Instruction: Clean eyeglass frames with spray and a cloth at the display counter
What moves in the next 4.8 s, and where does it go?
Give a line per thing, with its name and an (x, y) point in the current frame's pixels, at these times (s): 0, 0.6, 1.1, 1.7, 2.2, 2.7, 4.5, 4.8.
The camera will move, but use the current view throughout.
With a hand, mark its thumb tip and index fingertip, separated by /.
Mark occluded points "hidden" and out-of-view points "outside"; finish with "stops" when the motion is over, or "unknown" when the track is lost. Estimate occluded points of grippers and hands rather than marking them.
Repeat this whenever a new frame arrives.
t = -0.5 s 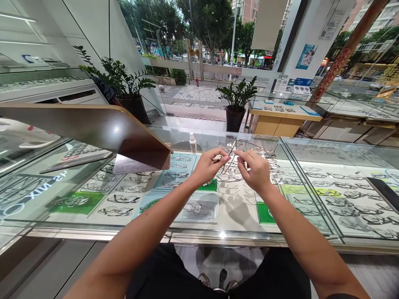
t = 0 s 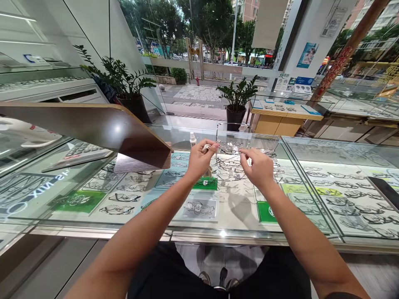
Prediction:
thin metal-frame eyeglasses: (228, 148) (230, 150) (229, 151) (231, 149) (233, 148) (229, 157) stops
small white spray bottle: (193, 140) (193, 140) (193, 140) (192, 140) (198, 144) (212, 151) hidden (185, 140)
left hand: (220, 144)/(217, 149) (232, 154)/(228, 159) (225, 151)/(226, 149) (202, 151)/(197, 147) unknown
right hand: (243, 154)/(239, 152) (225, 166)/(226, 151) (231, 162)/(229, 154) (237, 158)/(233, 154) (236, 158)/(231, 153) (230, 162)/(225, 162) (237, 154)/(230, 154) (236, 155)/(229, 156)

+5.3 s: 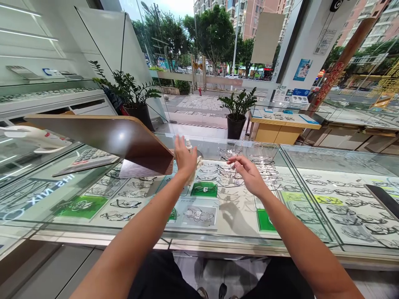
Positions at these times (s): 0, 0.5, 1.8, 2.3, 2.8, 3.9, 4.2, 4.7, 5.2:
beige cleaning cloth: (195, 169) (197, 162) (223, 173) (227, 177) (227, 177) (225, 176) (225, 179) (227, 177) (227, 172)
left hand: (194, 148)/(187, 139) (201, 163)/(199, 158) (225, 155)/(223, 160) (230, 160)/(227, 165) (229, 160)/(232, 164) (239, 169)/(239, 164) (235, 164)/(237, 171) (238, 167)/(235, 172) (241, 173)/(238, 172)
right hand: (234, 162)/(228, 162) (234, 163)/(228, 163) (243, 157)/(236, 158) (238, 160)/(231, 160) (236, 161)/(229, 163) (236, 161)/(227, 162) (236, 161)/(228, 161) (236, 162)/(235, 166) (237, 161)/(235, 165)

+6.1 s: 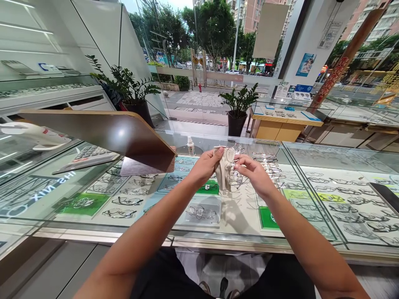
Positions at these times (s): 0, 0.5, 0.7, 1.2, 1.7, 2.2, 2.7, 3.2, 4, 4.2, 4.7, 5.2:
thin metal-frame eyeglasses: (231, 159) (231, 168) (231, 168) (233, 165) (232, 169) (232, 170) (232, 165) (233, 163) (236, 162) (234, 160) (236, 155) (241, 156)
beige cleaning cloth: (224, 167) (224, 167) (224, 166) (227, 164) (226, 163) (224, 164) (225, 164) (225, 167) (228, 165) (227, 163) (219, 160) (203, 164)
left hand: (227, 149)/(229, 157) (230, 154)/(226, 157) (230, 155)/(228, 157) (229, 156)/(229, 165) (234, 166)/(233, 163) (238, 167)/(231, 167) (234, 157)/(236, 157) (231, 154)/(232, 161) (232, 158)/(232, 159) (236, 162)/(230, 161) (221, 144)/(223, 151) (208, 161)/(203, 165)
right hand: (234, 166)/(237, 170) (231, 170)/(235, 174) (231, 169)/(234, 173) (234, 167)/(237, 171) (231, 171)/(234, 175) (231, 172)/(231, 175) (233, 169)/(233, 170) (234, 168)/(236, 173) (236, 166)/(239, 172) (233, 169)/(237, 175) (246, 158)/(246, 165) (255, 154)/(255, 159)

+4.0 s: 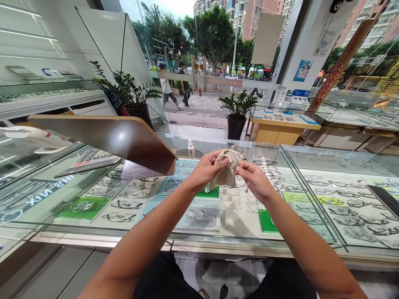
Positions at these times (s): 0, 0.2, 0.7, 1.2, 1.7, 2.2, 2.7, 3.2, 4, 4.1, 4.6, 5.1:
thin metal-frame eyeglasses: (235, 164) (233, 163) (236, 158) (240, 159) (245, 160) (247, 144) (241, 114) stops
beige cleaning cloth: (228, 168) (227, 165) (219, 162) (203, 167) (199, 169) (195, 171) stops
left hand: (232, 161)/(231, 162) (236, 165)/(229, 164) (221, 148)/(222, 154) (208, 164)/(203, 168) (244, 171)/(249, 140) (247, 161)/(249, 131) (233, 129)/(224, 100) (237, 123)/(225, 103) (234, 119)/(225, 99) stops
right hand: (235, 169)/(239, 175) (232, 172)/(236, 177) (245, 161)/(246, 167) (254, 157)/(254, 162) (255, 165)/(256, 168) (258, 151)/(260, 155) (259, 130)/(260, 111) (258, 125)/(265, 104) (258, 122)/(262, 105) (258, 122)/(262, 106) (260, 121)/(265, 110) (260, 122)/(263, 112)

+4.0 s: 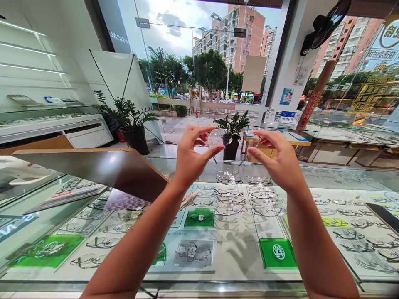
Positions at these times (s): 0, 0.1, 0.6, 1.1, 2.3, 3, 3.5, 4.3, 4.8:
left hand: (226, 147)/(217, 129) (226, 147)/(217, 129) (226, 146)/(218, 130) (227, 148)/(219, 131) (229, 148)/(219, 132) (224, 147)/(215, 128) (223, 149)/(213, 126) (222, 146)/(208, 128) (229, 149)/(214, 128)
right hand: (249, 149)/(251, 133) (249, 149)/(251, 133) (250, 148)/(254, 137) (250, 148)/(252, 139) (250, 149)/(253, 138) (246, 148)/(249, 137) (248, 148)/(250, 135) (245, 147)/(245, 134) (261, 135)/(255, 137)

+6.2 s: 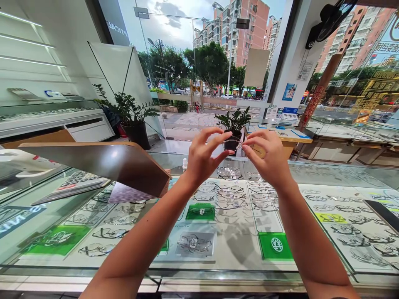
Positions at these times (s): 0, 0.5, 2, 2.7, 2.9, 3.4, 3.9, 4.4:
thin metal-frame eyeglasses: (238, 143) (238, 144) (233, 153) (249, 144) (248, 143) (246, 147) (244, 150) (242, 141)
left hand: (233, 151)/(232, 134) (237, 154)/(232, 134) (231, 156)/(230, 159) (230, 178)/(229, 181) (230, 179)/(229, 183) (233, 177)/(231, 180) (232, 169)/(233, 171) (234, 149)/(240, 142)
right hand: (244, 146)/(242, 147) (244, 149)/(243, 152) (239, 154)/(238, 157) (244, 149)/(263, 159) (243, 146)/(265, 159) (239, 150)/(261, 162) (239, 152)/(260, 163) (239, 149)/(239, 154)

